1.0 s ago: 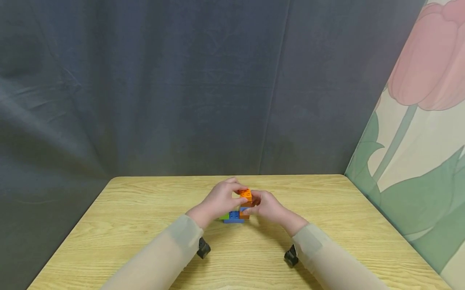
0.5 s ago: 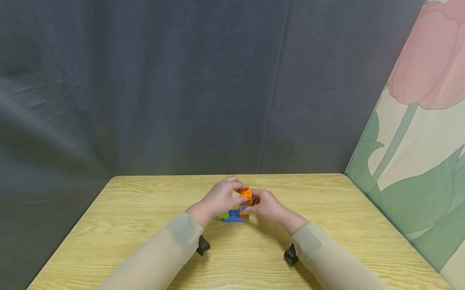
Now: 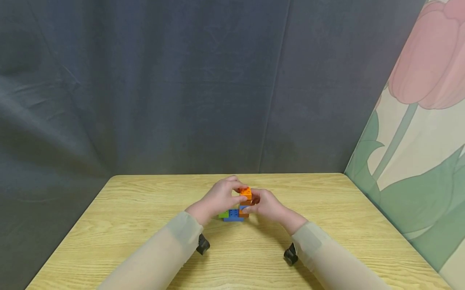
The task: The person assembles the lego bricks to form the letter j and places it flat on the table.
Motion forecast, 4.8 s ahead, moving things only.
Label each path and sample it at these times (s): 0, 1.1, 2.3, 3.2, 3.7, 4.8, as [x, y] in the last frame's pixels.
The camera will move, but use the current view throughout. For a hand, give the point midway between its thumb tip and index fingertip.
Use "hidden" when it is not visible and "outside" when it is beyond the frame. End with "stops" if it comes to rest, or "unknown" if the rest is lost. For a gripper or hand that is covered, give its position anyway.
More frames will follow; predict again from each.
left hand: [253, 194] [253, 198] [254, 193] [255, 197] [254, 197] [237, 206]

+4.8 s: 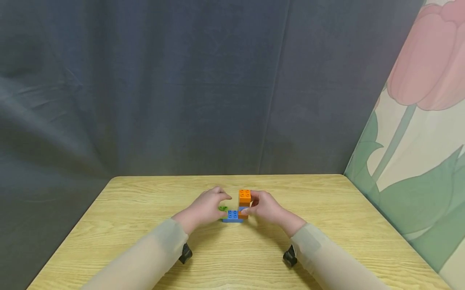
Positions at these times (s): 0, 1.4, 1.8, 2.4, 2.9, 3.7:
left hand: [236, 206] [230, 224] stops
right hand: [247, 207] [252, 194] [254, 193] [249, 196] [248, 193] [246, 192]

